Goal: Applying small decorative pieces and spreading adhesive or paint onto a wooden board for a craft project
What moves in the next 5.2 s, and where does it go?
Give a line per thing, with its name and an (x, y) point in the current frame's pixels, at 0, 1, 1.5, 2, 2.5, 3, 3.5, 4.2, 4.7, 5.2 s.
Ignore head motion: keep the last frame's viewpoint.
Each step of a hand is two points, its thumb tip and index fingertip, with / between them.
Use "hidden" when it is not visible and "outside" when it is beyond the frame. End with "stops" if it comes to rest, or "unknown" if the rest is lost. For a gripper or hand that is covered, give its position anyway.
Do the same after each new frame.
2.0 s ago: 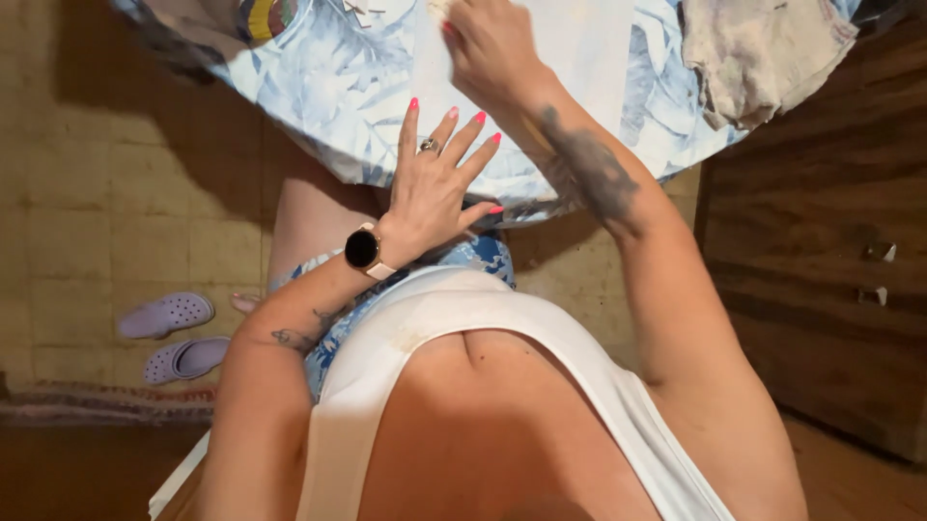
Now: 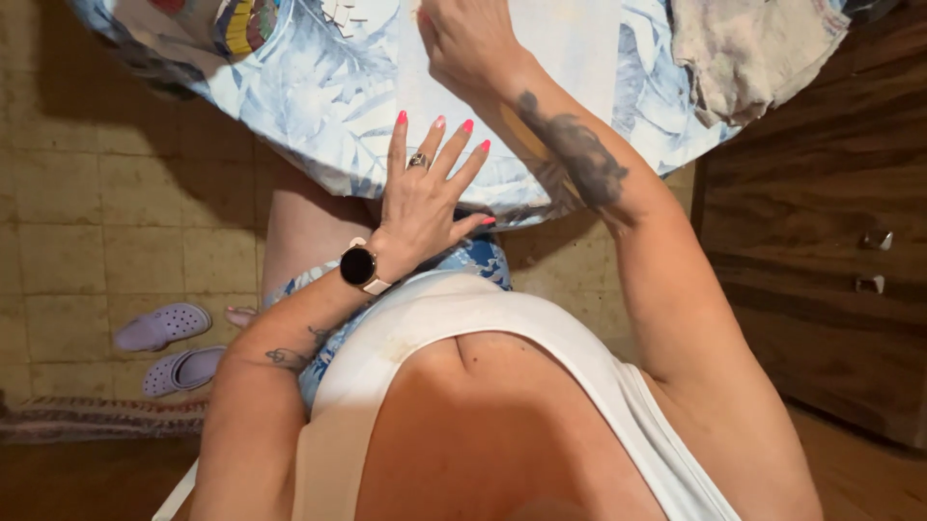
left hand: (490, 219)/(486, 143) (500, 153)/(513, 111) (486, 163)/(499, 130) (488, 161)/(494, 130) (501, 214)/(489, 142) (494, 213)/(484, 142) (496, 212)/(485, 144) (489, 159)/(497, 112) (491, 158)/(500, 130) (495, 157)/(496, 128)

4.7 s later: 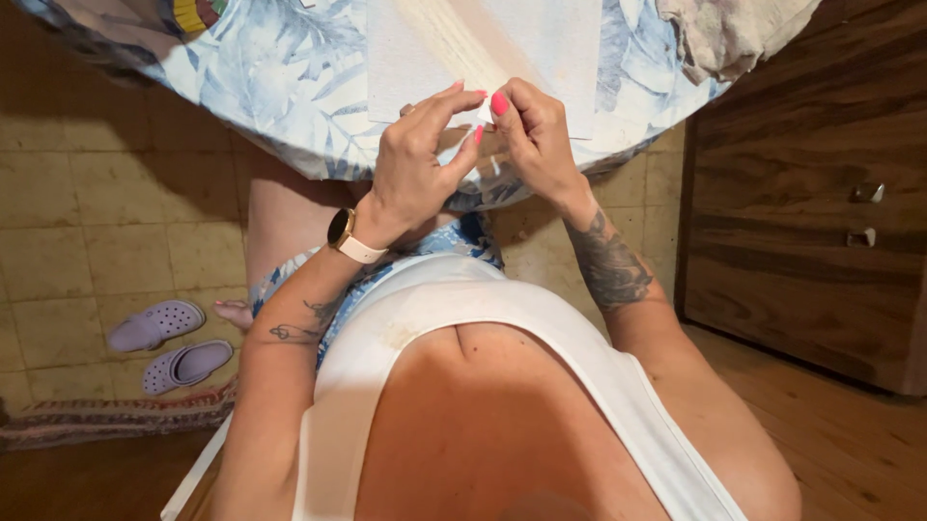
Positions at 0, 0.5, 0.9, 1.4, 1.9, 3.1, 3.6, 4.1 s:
left hand: (474, 131)/(482, 101) (478, 130)/(477, 99) (489, 205)/(480, 118) (476, 198)/(475, 118) (481, 200)/(479, 119) (478, 119)/(485, 104) (470, 123)/(483, 108) (461, 132)/(477, 89)
right hand: (495, 97)/(498, 125) (485, 107)/(485, 133) (487, 93)/(504, 100) (485, 91)/(496, 95) unknown

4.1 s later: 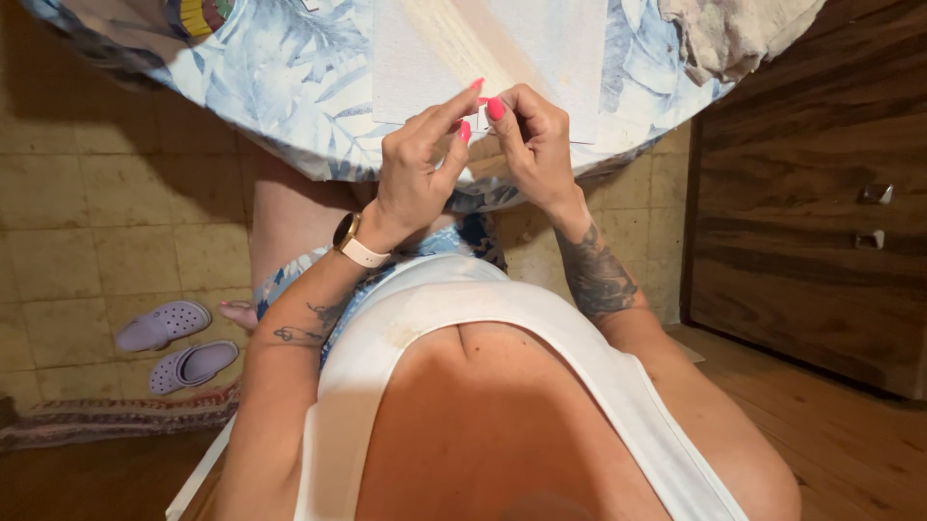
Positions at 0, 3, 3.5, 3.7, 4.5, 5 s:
small white square piece: (482, 116) hidden hidden (466, 105) (464, 108) (456, 112)
left hand: (461, 131)/(477, 88) (476, 195)/(469, 119) (469, 138)/(460, 88) (459, 132)/(464, 90) (453, 128)/(456, 87) (451, 122)/(458, 98)
right hand: (493, 102)/(494, 127) (424, 12)/(439, 21) (475, 101)/(482, 130) (475, 97)/(471, 125) (485, 123)/(454, 118) (466, 109)/(452, 121)

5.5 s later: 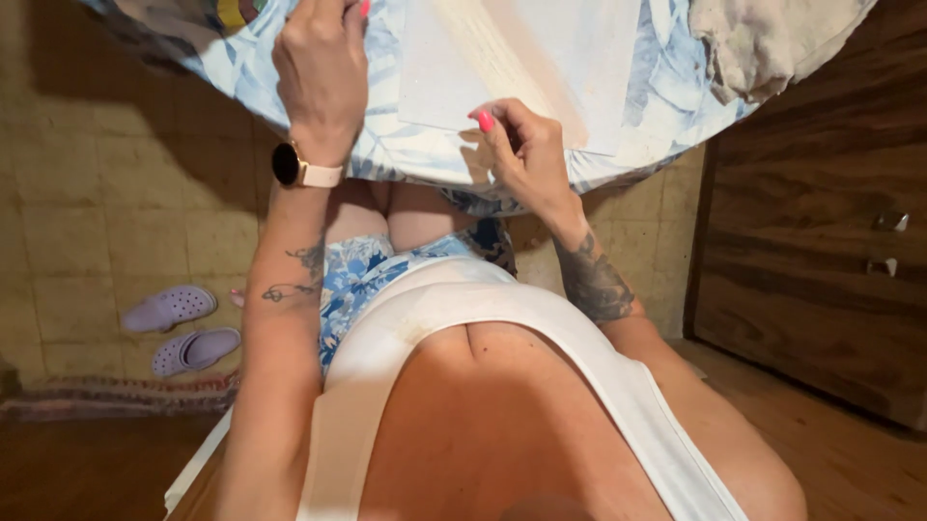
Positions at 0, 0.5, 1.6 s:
white board with diagonal beige stripe: (517, 52) (517, 52) (543, 42)
left hand: (357, 6)/(352, 3) (419, 187)/(465, 59) (440, 83)/(441, 79)
right hand: (482, 115)/(469, 118) (461, 174)/(466, 77) (639, 97)/(644, 77)

